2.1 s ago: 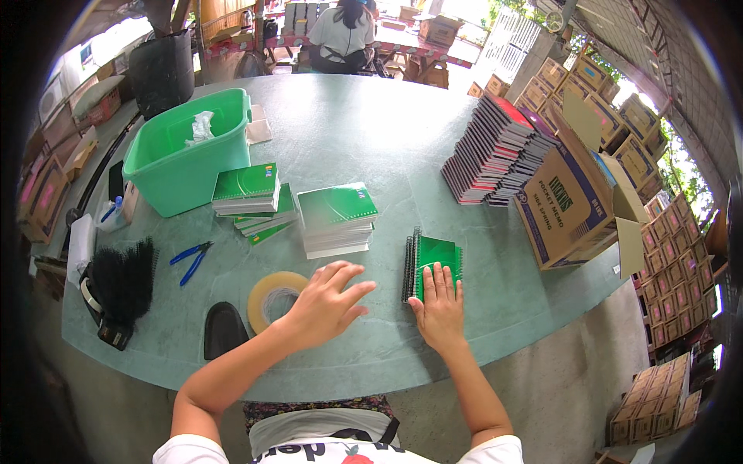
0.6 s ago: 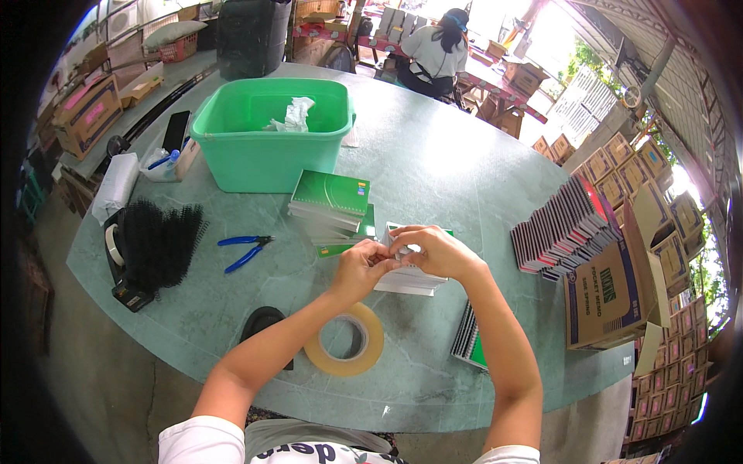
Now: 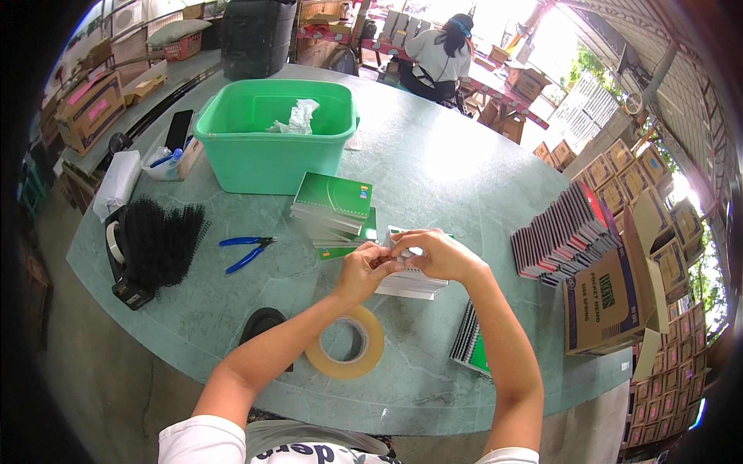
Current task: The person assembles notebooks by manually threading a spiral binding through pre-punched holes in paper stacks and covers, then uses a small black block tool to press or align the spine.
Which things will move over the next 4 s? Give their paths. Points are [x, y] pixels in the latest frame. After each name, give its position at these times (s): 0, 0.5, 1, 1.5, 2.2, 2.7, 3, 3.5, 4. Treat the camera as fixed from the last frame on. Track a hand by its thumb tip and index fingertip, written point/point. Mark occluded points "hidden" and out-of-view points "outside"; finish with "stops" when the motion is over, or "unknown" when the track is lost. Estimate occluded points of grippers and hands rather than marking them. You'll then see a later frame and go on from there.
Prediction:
green pocket notebook: [417, 249] [416, 248] [415, 248] [415, 248] [416, 248] [417, 248] [416, 249] [420, 245] [369, 338]
left hand: [398, 267]/[396, 256] [398, 261]/[395, 254] [402, 264]/[398, 254] [399, 258]/[398, 253] [403, 262]/[400, 254] [403, 262]/[399, 256] [403, 253]/[392, 250] [406, 260]/[385, 247] [190, 253]/[183, 245]
right hand: [410, 265]/[395, 254] [416, 264]/[398, 254] [413, 264]/[396, 253] [415, 262]/[399, 254] [411, 260]/[396, 250] [414, 257]/[397, 249] [411, 260]/[399, 249] [426, 255]/[422, 242] [364, 332]/[356, 319]

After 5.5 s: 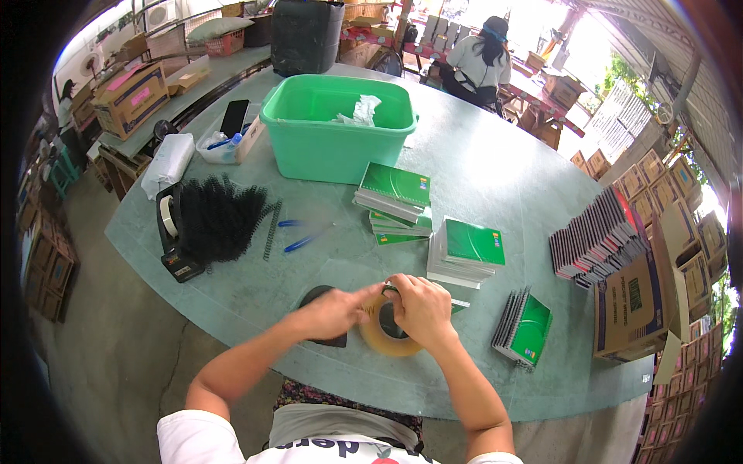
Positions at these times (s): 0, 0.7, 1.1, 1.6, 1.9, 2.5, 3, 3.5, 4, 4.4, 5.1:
green pocket notebook: [424, 300] [422, 301] [415, 295] [415, 292] [403, 294] [418, 300] [416, 302] [406, 304] [410, 299] [420, 307] [410, 306]
black block tool: [324, 316] [324, 316] [324, 316] [324, 316] [322, 335] [398, 316] [422, 298] [439, 308] [354, 330] stops
black spiral binding coil: [374, 290] [376, 285] [366, 280] [368, 276] [354, 278] [385, 287] [386, 287] [388, 287] [389, 286] [388, 285] [380, 291]
left hand: [364, 314]/[379, 287] [380, 274]/[375, 296] [368, 281]/[367, 263] [371, 284]/[372, 270] [325, 322]/[331, 302] [375, 292]/[397, 279] [399, 285]/[420, 275] [421, 291]/[437, 278] [379, 313]/[387, 299] [431, 312]/[433, 301] [428, 311]/[430, 297]
right hand: [390, 290]/[394, 283] [387, 293]/[391, 285] [386, 288]/[391, 277] [391, 285]/[390, 274] [418, 293]/[420, 282] [418, 305]/[419, 294] [415, 311]/[415, 294] [411, 315]/[406, 297] [419, 308]/[419, 295] [428, 316]/[429, 300] [424, 313]/[424, 301]

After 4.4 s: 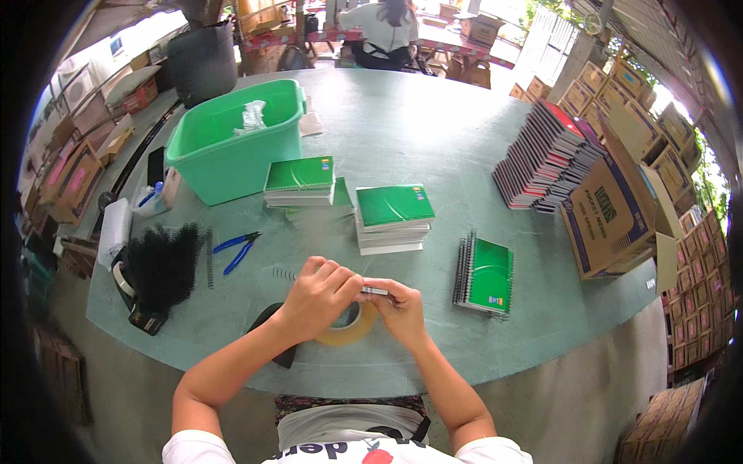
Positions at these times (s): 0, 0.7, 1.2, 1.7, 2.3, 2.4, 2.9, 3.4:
green pocket notebook: [352, 290] [342, 292] [341, 291] [336, 290] [341, 290] [335, 291] [392, 275] [488, 272]
black spiral binding coil: [311, 278] [307, 286] [324, 278] [331, 278] [339, 282] [331, 282] [398, 268] [469, 268]
left hand: [360, 292]/[358, 280] [358, 292]/[356, 277] [350, 300]/[346, 277] [378, 305]/[377, 290] [370, 306]/[374, 297] [369, 306]/[374, 299] [380, 304]/[382, 285] [401, 312]/[412, 292]
right hand: [367, 296]/[362, 279] [363, 294]/[359, 282] [366, 294]/[363, 279] [376, 298]/[375, 291] [374, 303]/[376, 294] [372, 304]/[374, 293] [411, 289]/[409, 280] [507, 279]/[511, 264]

